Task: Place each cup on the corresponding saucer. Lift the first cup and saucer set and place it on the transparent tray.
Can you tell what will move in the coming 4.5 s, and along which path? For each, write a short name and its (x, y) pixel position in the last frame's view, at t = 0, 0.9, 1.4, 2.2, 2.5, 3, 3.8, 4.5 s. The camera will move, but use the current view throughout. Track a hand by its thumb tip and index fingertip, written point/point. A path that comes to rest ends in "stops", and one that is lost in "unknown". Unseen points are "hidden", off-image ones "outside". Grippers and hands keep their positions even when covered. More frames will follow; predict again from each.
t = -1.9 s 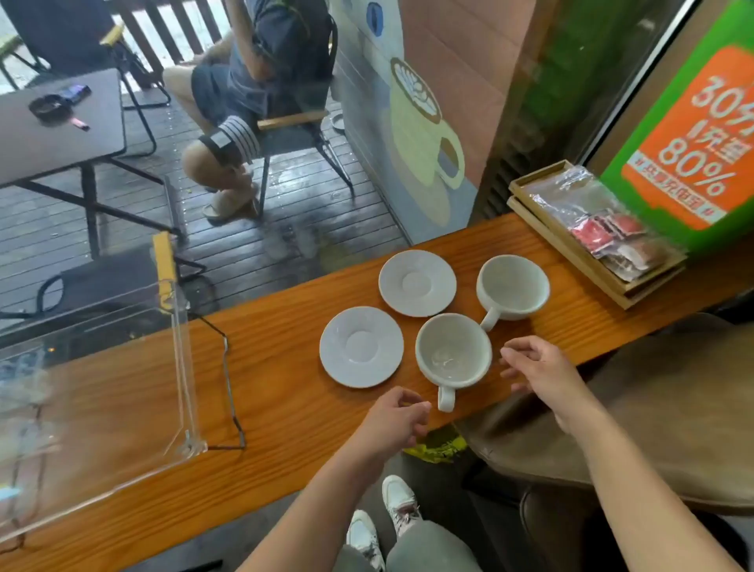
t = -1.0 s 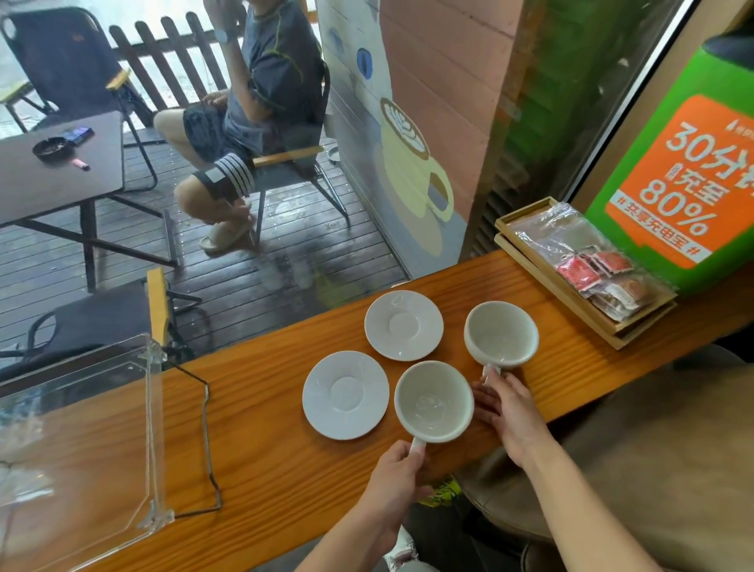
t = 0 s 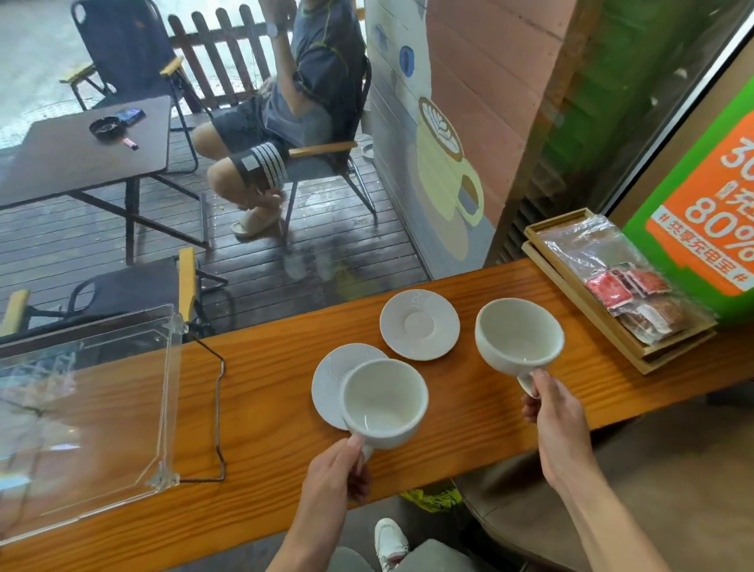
white cup: (384, 402) (320, 399) (325, 385) (349, 373) (353, 375) (353, 376) (357, 400) (271, 400)
white cup: (518, 337) (429, 315) (425, 310) stops
white saucer: (342, 380) (342, 380) (342, 380) (342, 380) (342, 380) (342, 380) (349, 437) (252, 455)
left hand: (355, 431)/(365, 467) (296, 437)/(316, 466) (306, 421)/(319, 455) (335, 402)/(352, 424) (341, 408)/(358, 427) (329, 418)/(333, 418) (335, 408)/(327, 411) (243, 412)/(259, 414)
right hand: (535, 367)/(520, 385) (448, 334)/(436, 347) (441, 333)/(438, 343) (438, 333)/(437, 344) (437, 333)/(437, 343) (435, 391)/(432, 392) (375, 386)/(382, 384) (301, 376)/(305, 373)

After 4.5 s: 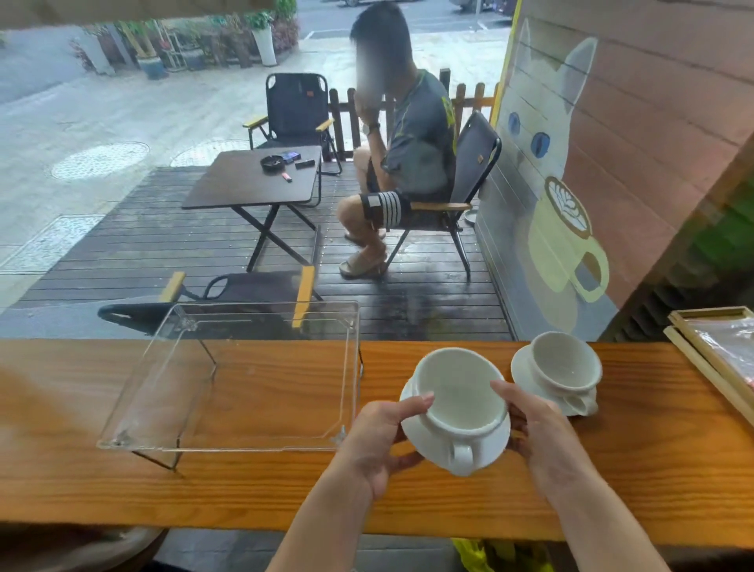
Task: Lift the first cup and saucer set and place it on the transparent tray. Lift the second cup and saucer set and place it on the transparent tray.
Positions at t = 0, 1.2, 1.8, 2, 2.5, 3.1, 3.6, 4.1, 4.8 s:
white cup: (459, 396) (188, 327) stops
white cup: (564, 366) (564, 366) (564, 366) (564, 366) (564, 366) (564, 366) (564, 366) (557, 368) (543, 382)
white saucer: (456, 434) (189, 355) (205, 357) (210, 355) (215, 351) stops
white saucer: (547, 382) (547, 382) (547, 382) (547, 382) (547, 382) (547, 382) (547, 382) (544, 392) (524, 407)
left hand: (435, 399)/(433, 409) (149, 321)/(157, 335) (158, 335)/(157, 339) (155, 334)/(155, 342) (146, 317)/(132, 311) (428, 309)/(414, 299) (545, 336)/(500, 332) (544, 375)/(506, 379) (529, 383)/(506, 379)
right hand: (489, 383)/(474, 385) (214, 312)/(220, 328) (219, 320)/(226, 346) (220, 317)/(225, 344) (252, 317)/(268, 326) (503, 312)/(518, 312) (628, 349)/(637, 362) (588, 374)/(584, 385) (574, 402)/(556, 404)

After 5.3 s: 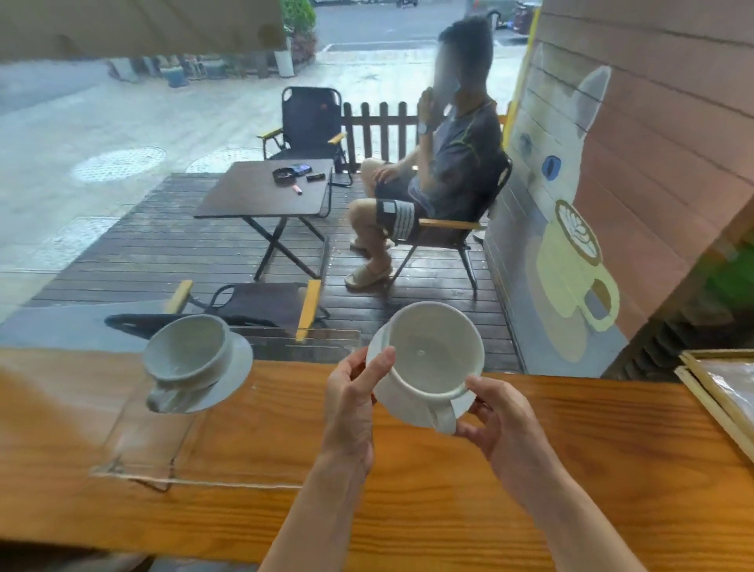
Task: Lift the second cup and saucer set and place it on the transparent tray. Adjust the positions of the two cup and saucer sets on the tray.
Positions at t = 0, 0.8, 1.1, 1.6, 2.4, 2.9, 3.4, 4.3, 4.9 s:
white cup: (434, 353) (290, 360) (297, 360) (305, 352) (301, 354) stops
white saucer: (418, 383) (292, 394) (298, 392) (305, 382) (300, 384) (294, 379) stops
left hand: (398, 354)/(394, 344) (253, 348)/(256, 360) (261, 347)/(269, 365) (267, 339)/(276, 360) (268, 358)/(271, 350) (138, 390)/(146, 366) (142, 446)/(125, 416) (161, 460)/(144, 430) (161, 460)/(146, 431)
right hand: (465, 382)/(449, 375) (299, 381)/(307, 390) (302, 376)/(316, 387) (315, 364)/(328, 380) (318, 366)/(327, 383) (265, 393)/(264, 390) (234, 414)/(241, 396) (217, 391)/(257, 360) (223, 395)/(260, 361)

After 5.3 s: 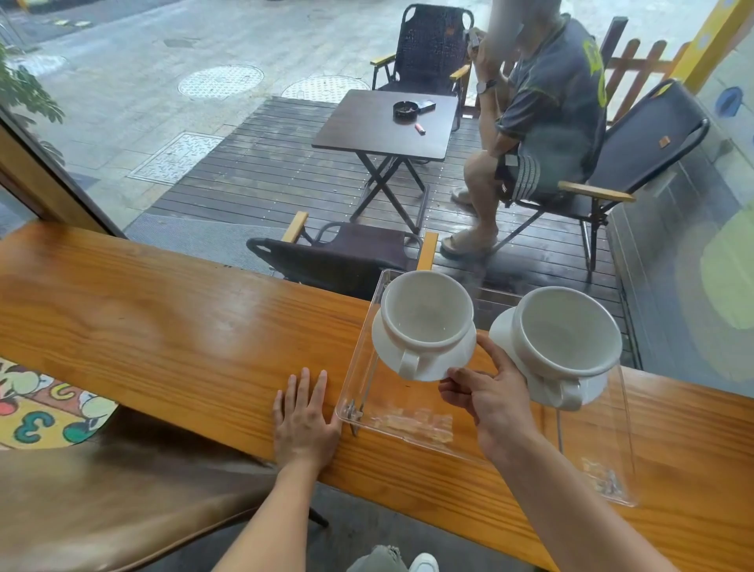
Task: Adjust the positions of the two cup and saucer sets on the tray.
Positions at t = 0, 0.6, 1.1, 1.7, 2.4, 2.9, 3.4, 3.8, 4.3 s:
white cup: (565, 337) (565, 337) (565, 337) (565, 337) (565, 337) (571, 348) stops
white saucer: (545, 362) (545, 362) (545, 362) (545, 362) (545, 362) (553, 378) stops
right hand: (445, 367)/(469, 332) (438, 372)/(460, 336) (449, 368)/(467, 334) (581, 409)/(576, 410) (565, 401)/(552, 390) (564, 415)/(545, 400) (565, 427)/(551, 415) (567, 429)/(549, 409) (565, 423)/(546, 411)

